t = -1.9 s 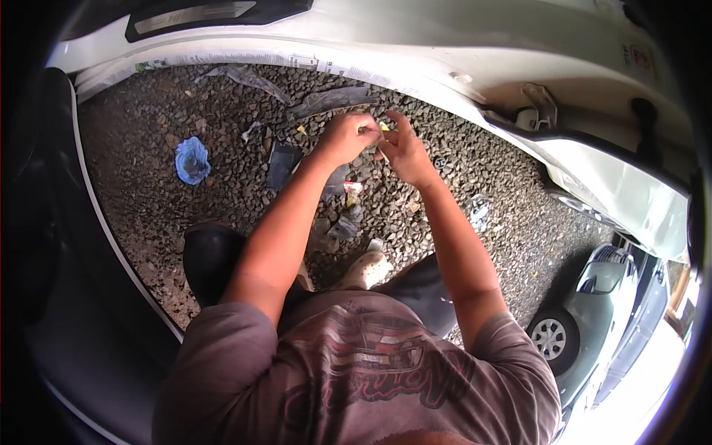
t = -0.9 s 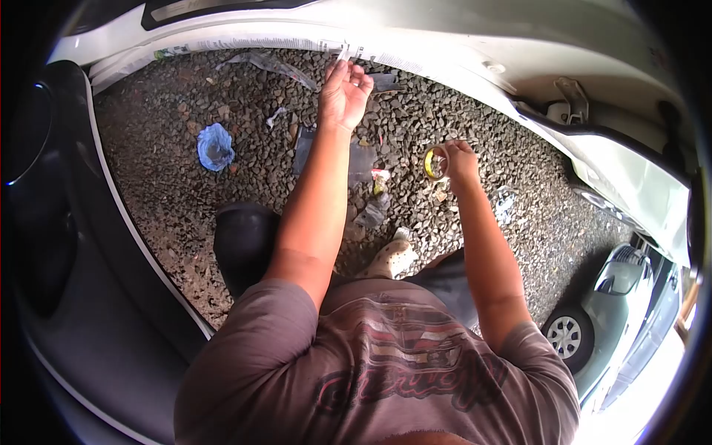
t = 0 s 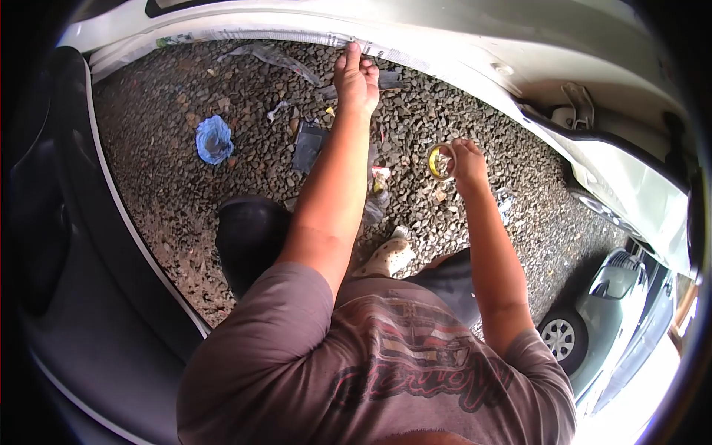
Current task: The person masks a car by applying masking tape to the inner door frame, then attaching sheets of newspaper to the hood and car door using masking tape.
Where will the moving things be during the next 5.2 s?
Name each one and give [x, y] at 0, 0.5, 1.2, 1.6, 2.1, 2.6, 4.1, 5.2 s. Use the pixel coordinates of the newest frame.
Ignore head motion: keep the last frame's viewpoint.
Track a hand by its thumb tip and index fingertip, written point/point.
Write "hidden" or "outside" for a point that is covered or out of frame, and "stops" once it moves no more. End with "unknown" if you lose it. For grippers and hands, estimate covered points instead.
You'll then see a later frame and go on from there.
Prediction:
masking tape roll with yellow core: [442, 161] [440, 166] [439, 167] [437, 173] [431, 160] [446, 144] [526, 155] [510, 147]
short piece of masking tape: hidden hidden hidden hidden [428, 146] [446, 137] [542, 151] [544, 138]
left hand: [351, 43]/[354, 48] [342, 62]/[347, 58] [356, 34]/[356, 38] [354, 25]/[351, 35] [430, 146]/[425, 134] [440, 136]/[440, 132] [522, 172]/[536, 159] [493, 167]/[501, 156]
right hand: [457, 140]/[451, 143] [455, 145]/[449, 146] [453, 145]/[449, 147] [449, 156]/[445, 156] [436, 159]/[447, 133] [449, 156]/[451, 142] [539, 155]/[539, 152] [545, 143]/[541, 137]

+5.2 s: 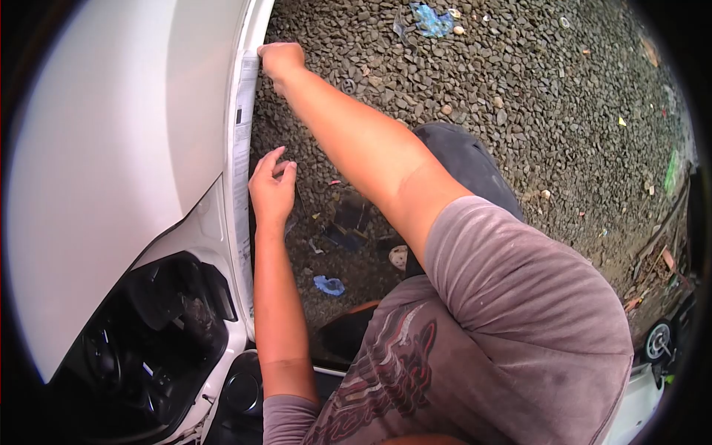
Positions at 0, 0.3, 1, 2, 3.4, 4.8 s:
masking tape roll with yellow core: [293, 88] [295, 90] [286, 156] [311, 182] hidden [256, 144]
short piece of masking tape: hidden hidden [279, 165] [278, 187] hidden hidden
left hand: [292, 164]/[282, 147] [280, 176]/[271, 163] [273, 171]/[274, 170] [279, 200]/[273, 196] [229, 171]/[225, 151] [240, 179]/[235, 160]
right hand: [262, 50]/[261, 54] [278, 79]/[275, 79] [280, 163]/[265, 151] [276, 182]/[290, 188] [243, 117]/[235, 125] [254, 134]/[237, 127]

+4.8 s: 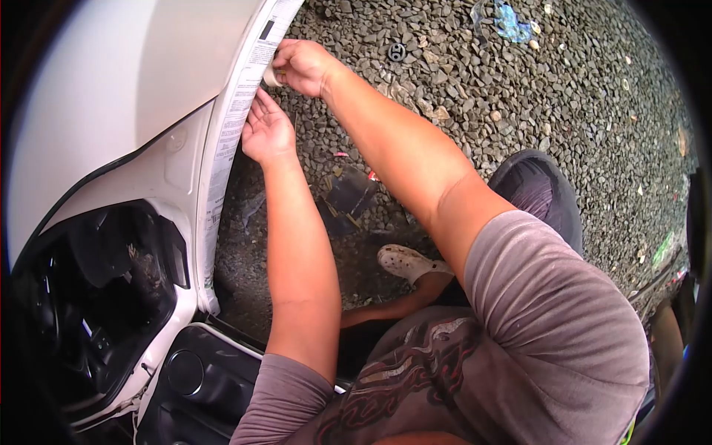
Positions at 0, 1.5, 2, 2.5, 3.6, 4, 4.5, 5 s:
masking tape roll with yellow core: [271, 77] [296, 143] [324, 146] [327, 75] [303, 23] [316, 25] hidden hidden
short piece of masking tape: hidden [280, 149] [276, 148] [284, 126] hidden hidden hidden hidden
left hand: [233, 119]/[235, 93] [276, 154]/[275, 153] [273, 163]/[269, 155] [287, 163]/[277, 135] [307, 176]/[305, 152] [306, 183]/[302, 160] [312, 190]/[309, 170] [314, 198]/[312, 178]
right hand: [273, 64]/[254, 49] [289, 143]/[287, 143] [289, 132]/[294, 138] [302, 51]/[299, 55] outside outside [317, 3]/[318, 8] [295, 6]/[296, 9]

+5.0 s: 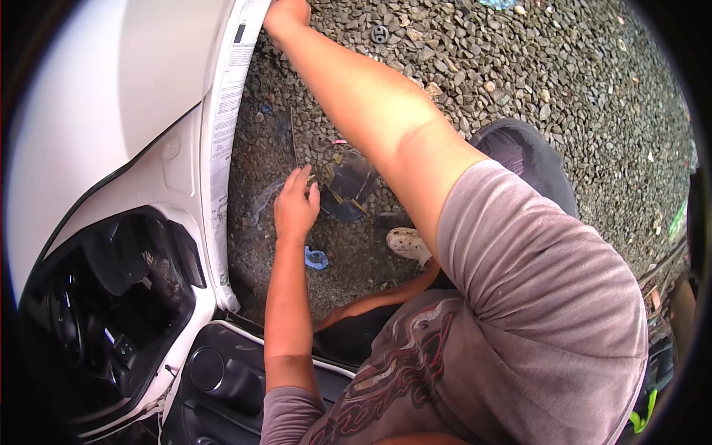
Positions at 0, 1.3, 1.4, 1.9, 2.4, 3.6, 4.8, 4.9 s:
masking tape roll with yellow core: hidden [301, 49] [314, 63] [290, 48] [277, 52] [257, 47] [294, 100] [301, 118]
left hand: [312, 186]/[308, 167] [315, 195]/[305, 180] [308, 192]/[299, 180] [297, 130]/[288, 115] [281, 93]/[268, 75] [284, 107]/[273, 89] [272, 114]/[265, 110] [274, 122]/[270, 118]
right hand: [268, 5]/[269, 8] [310, 3]/[283, 28] [303, 28]/[292, 47] [284, 18]/[280, 16] [272, 24]/[267, 17] outside/[243, 0] [277, 89]/[271, 94] [287, 122]/[275, 120]

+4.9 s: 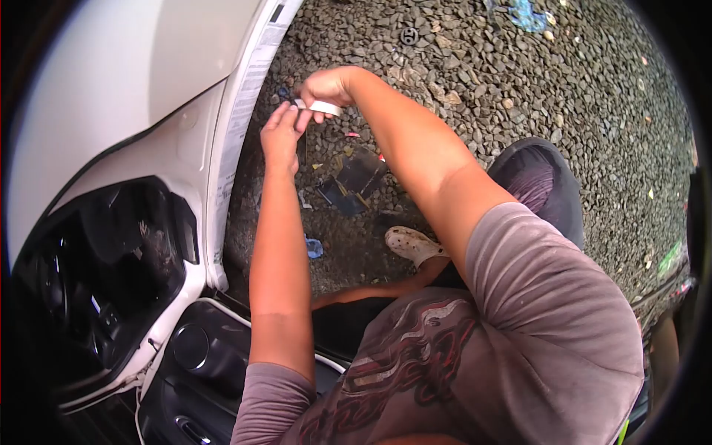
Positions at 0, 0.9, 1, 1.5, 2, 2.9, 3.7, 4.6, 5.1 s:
masking tape roll with yellow core: [322, 107] [359, 112] [344, 127] [324, 136] [304, 75] [279, 65] [290, 61] [307, 425] hidden
short piece of masking tape: [300, 103] [273, 162] [278, 157] [297, 133] [279, 50] hidden hidden hidden hidden
left hand: [294, 107]/[290, 102] [265, 167]/[267, 169] [274, 163]/[275, 160] [287, 153]/[291, 137] [307, 132]/[299, 109] [292, 91]/[268, 82] [293, 101]/[270, 90] [266, 404]/[300, 388] outside
right hand: [308, 109]/[294, 105] [331, 102]/[333, 101] [311, 112]/[320, 118] [296, 131]/[298, 136] [284, 51]/[285, 54] [286, 14]/[257, 24] [298, 11]/[271, 31] [289, 437]/[277, 369] unknown

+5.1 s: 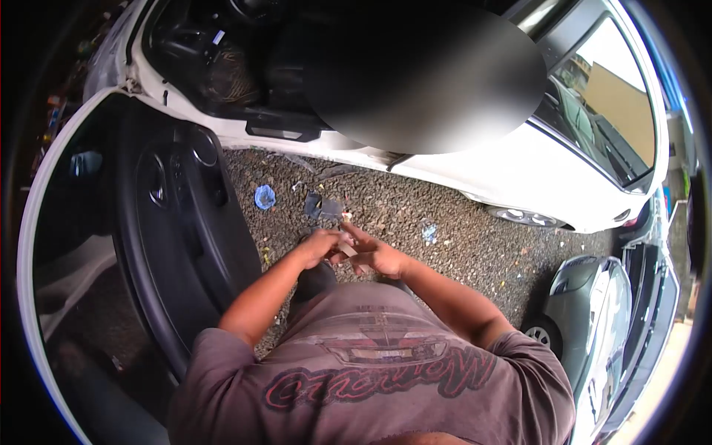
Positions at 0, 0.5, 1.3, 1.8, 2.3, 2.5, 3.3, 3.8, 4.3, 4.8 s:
masking tape roll with yellow core: [347, 249] [448, 293] [392, 329] hidden hidden hidden hidden hidden hidden hidden
white front car door with dark inner panel: [139, 256] [139, 256] [151, 355] [177, 335] outside [505, 422] [542, 329] [520, 258] [475, 174] [455, 117]
left hand: [345, 236]/[350, 244] [298, 367]/[298, 366] outside outside outside [486, 403]/outside [588, 249]/[667, 253] [601, 148]/[663, 139] [586, 76]/[618, 41] [570, 36]/outside
right hand: [352, 262]/[346, 224] [451, 325]/[443, 314] [401, 339]/[380, 327] [428, 325]/[405, 320] [456, 313]/[442, 306] [459, 314]/[447, 306] [466, 313]/[456, 304] [474, 307]/[467, 299] [471, 313]/[466, 304] [479, 317]/[473, 307]

